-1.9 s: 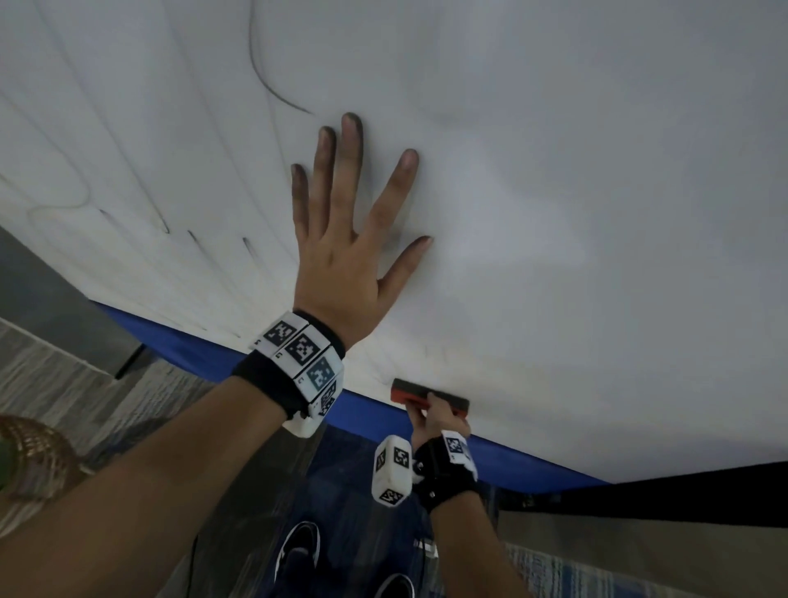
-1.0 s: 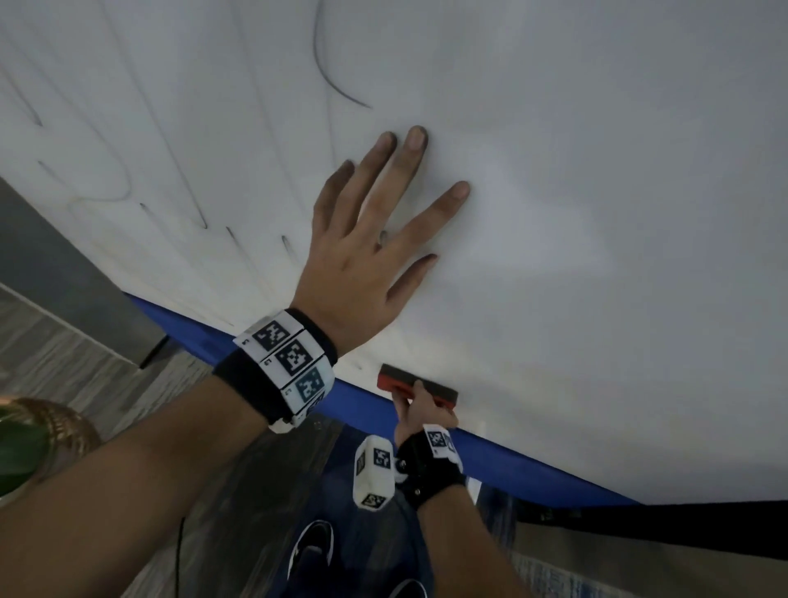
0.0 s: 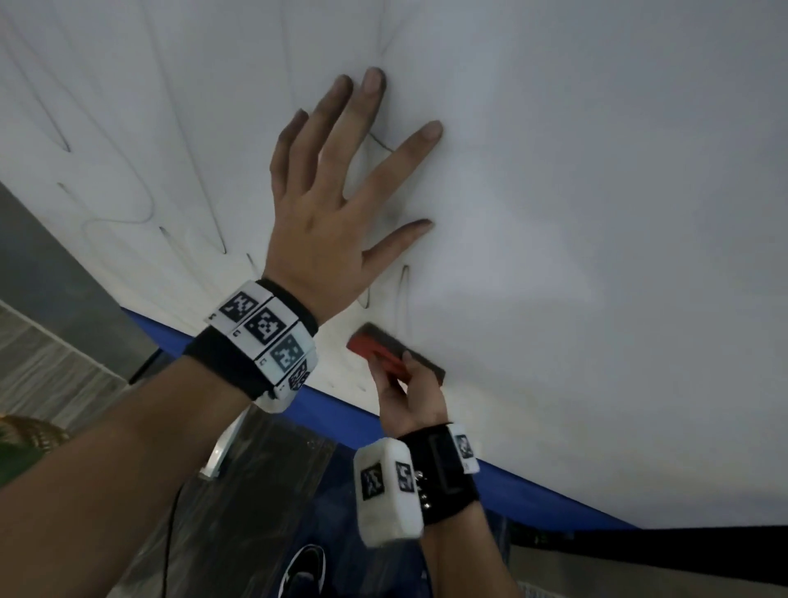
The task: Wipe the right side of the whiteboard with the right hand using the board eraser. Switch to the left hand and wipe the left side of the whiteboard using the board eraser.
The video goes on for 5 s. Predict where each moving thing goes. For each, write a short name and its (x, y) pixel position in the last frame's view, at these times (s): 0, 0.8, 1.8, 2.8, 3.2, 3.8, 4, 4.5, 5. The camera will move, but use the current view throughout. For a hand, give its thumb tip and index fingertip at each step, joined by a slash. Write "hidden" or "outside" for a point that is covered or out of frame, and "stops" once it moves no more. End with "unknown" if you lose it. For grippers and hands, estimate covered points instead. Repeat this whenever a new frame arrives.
red board eraser: (395, 353) hidden hidden hidden outside hidden hidden hidden hidden

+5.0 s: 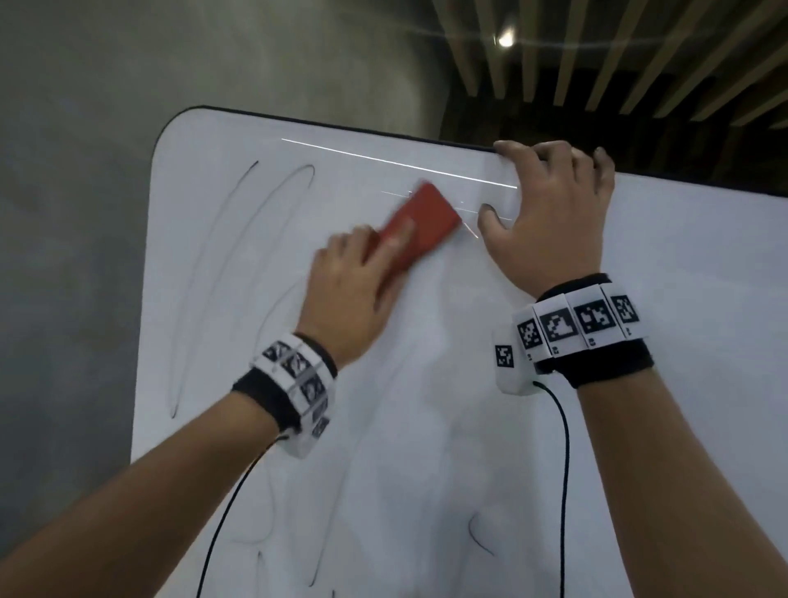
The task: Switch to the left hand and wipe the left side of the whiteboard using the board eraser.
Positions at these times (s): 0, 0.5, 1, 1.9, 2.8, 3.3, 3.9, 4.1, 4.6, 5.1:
red board eraser: (412, 232) (356, 230) (310, 208) (255, 248) (349, 304) (364, 354) (378, 373) (323, 330) (374, 368) (393, 354)
left hand: (398, 270)/(398, 221) (340, 265)/(344, 221) (306, 244)/(295, 201) (266, 272)/(241, 237) (338, 335)/(336, 295) (353, 384)/(359, 343) (367, 401)/(372, 361) (332, 363)/(314, 324) (382, 402)/(362, 359) (399, 391)/(382, 347)
right hand: (489, 203)/(507, 149) (435, 179)/(463, 144) (418, 176)/(459, 146) (423, 181)/(460, 142) (422, 186)/(462, 143) (423, 191)/(460, 144) (423, 202)/(460, 137) (434, 247)/(462, 168) (451, 298)/(469, 219) (494, 312)/(495, 255)

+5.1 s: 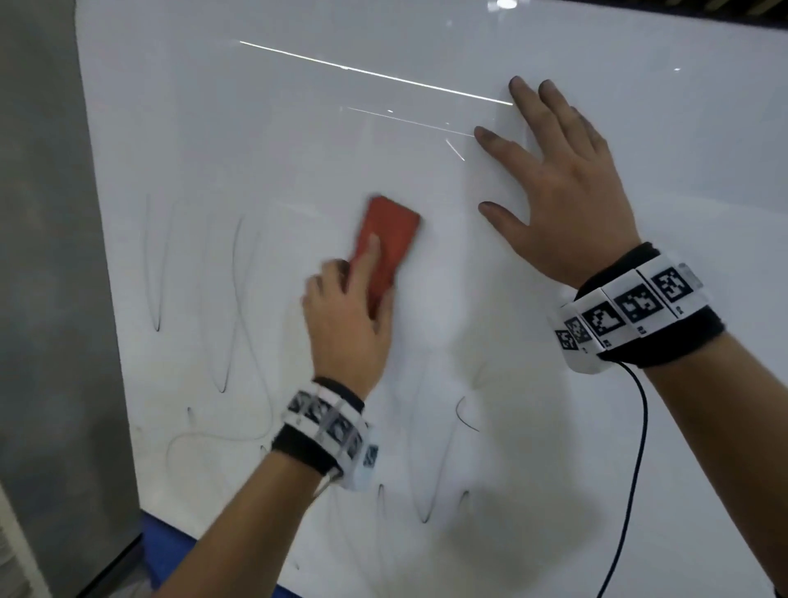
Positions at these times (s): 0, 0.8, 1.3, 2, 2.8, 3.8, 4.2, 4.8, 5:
red board eraser: (382, 249) (469, 407) (356, 324) (202, 218) (141, 199) (137, 281) (154, 313) (278, 310) (173, 315)
left hand: (389, 288)/(369, 242) (454, 432)/(463, 402) (366, 353)/(341, 319) (231, 237)/(191, 217) (167, 219)/(130, 200) (161, 296)/(130, 289) (177, 330)/(146, 318) (284, 340)/(267, 304) (196, 330)/(167, 313)
right hand: (490, 196)/(493, 128) (510, 279)/(514, 213) (480, 260)/(483, 203) (384, 229)/(379, 154) (331, 206)/(341, 127) (327, 208)/(339, 132) (326, 209)/(337, 134) (334, 231)/(333, 162) (365, 262)/(352, 206)

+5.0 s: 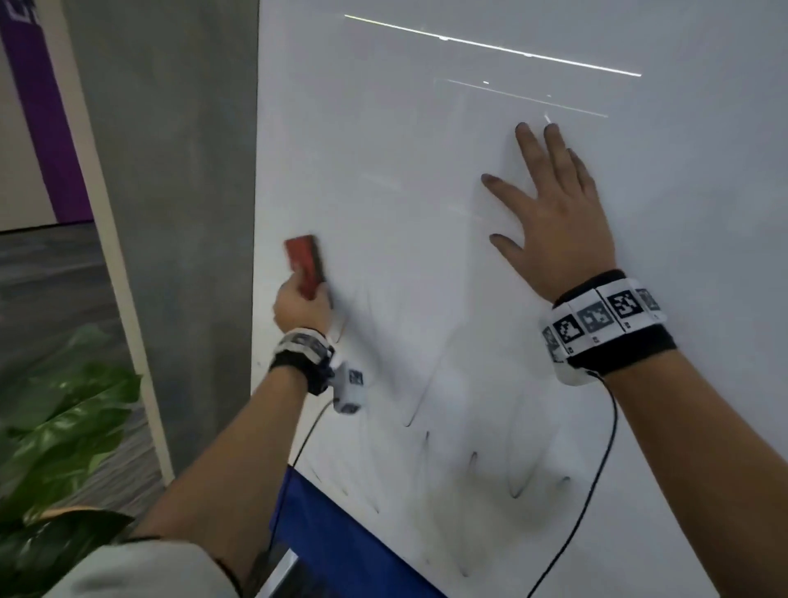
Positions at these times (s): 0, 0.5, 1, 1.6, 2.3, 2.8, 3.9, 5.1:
red board eraser: (307, 269) (330, 281) (407, 312) (477, 343) (555, 465) (536, 451) (495, 461) (393, 369)
left hand: (324, 284)/(301, 266) (349, 297)/(322, 282) (423, 338)/(400, 309) (497, 375)/(468, 344) (564, 501)/(548, 468) (540, 484)/(526, 453) (515, 472)/(488, 453) (410, 379)/(392, 363)
right hand: (500, 233)/(497, 175) (513, 262)/(502, 200) (550, 293)/(543, 233) (706, 337)/(781, 275) (721, 377)/(778, 305) (725, 381)/(776, 313) (712, 380)/(766, 321) (528, 319)/(537, 264)

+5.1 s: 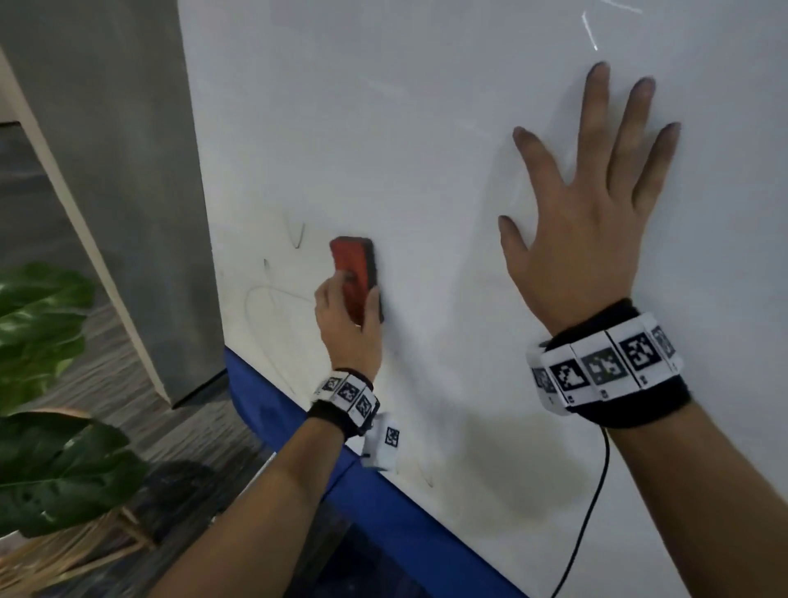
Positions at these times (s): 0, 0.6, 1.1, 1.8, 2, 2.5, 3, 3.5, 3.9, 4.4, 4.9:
red board eraser: (356, 279) (269, 227) (262, 277) (259, 306) (231, 272) (241, 308) (253, 332) (287, 376) (309, 312) (317, 311) (324, 324)
left hand: (375, 291)/(354, 272) (281, 233)/(256, 224) (272, 277)/(254, 276) (266, 301)/(252, 304) (237, 270)/(220, 269) (246, 303)/(230, 301) (255, 326)/(239, 327) (290, 369)/(274, 370) (325, 320)/(299, 299) (330, 314)/(305, 303) (338, 331)/(314, 316)
right hand: (515, 213)/(536, 132) (462, 216)/(487, 124) (440, 212)/(473, 121) (364, 252)/(357, 181) (361, 246)/(357, 177) (356, 243)/(356, 178) (356, 244)/(354, 179) (387, 248)/(383, 184) (389, 263)/(380, 202) (480, 305)/(499, 247) (494, 316)/(505, 259)

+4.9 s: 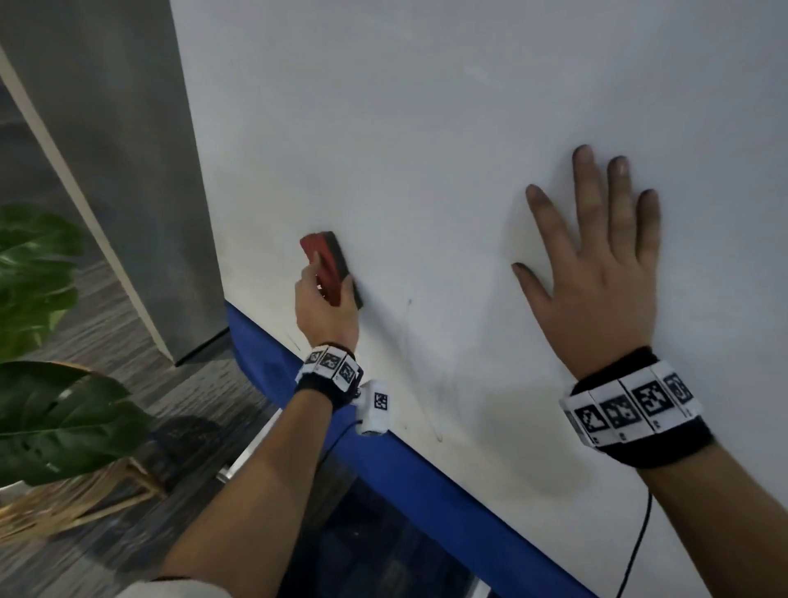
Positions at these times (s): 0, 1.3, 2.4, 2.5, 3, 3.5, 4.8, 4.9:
red board eraser: (331, 270) (439, 410) (473, 409) (432, 422) (408, 366) (402, 324) (354, 312) (354, 310)
left hand: (347, 278)/(320, 262) (443, 403)/(424, 407) (488, 416)/(463, 401) (437, 421)/(419, 420) (418, 371)/(396, 360) (420, 331)/(394, 312) (363, 316)/(340, 306) (369, 314)/(345, 300)
right hand: (529, 253)/(550, 183) (587, 305)/(612, 246) (597, 316)/(613, 259) (592, 317)/(611, 261) (578, 311)/(597, 267) (555, 323)/(568, 278) (433, 266)/(424, 209) (424, 260)/(413, 206)

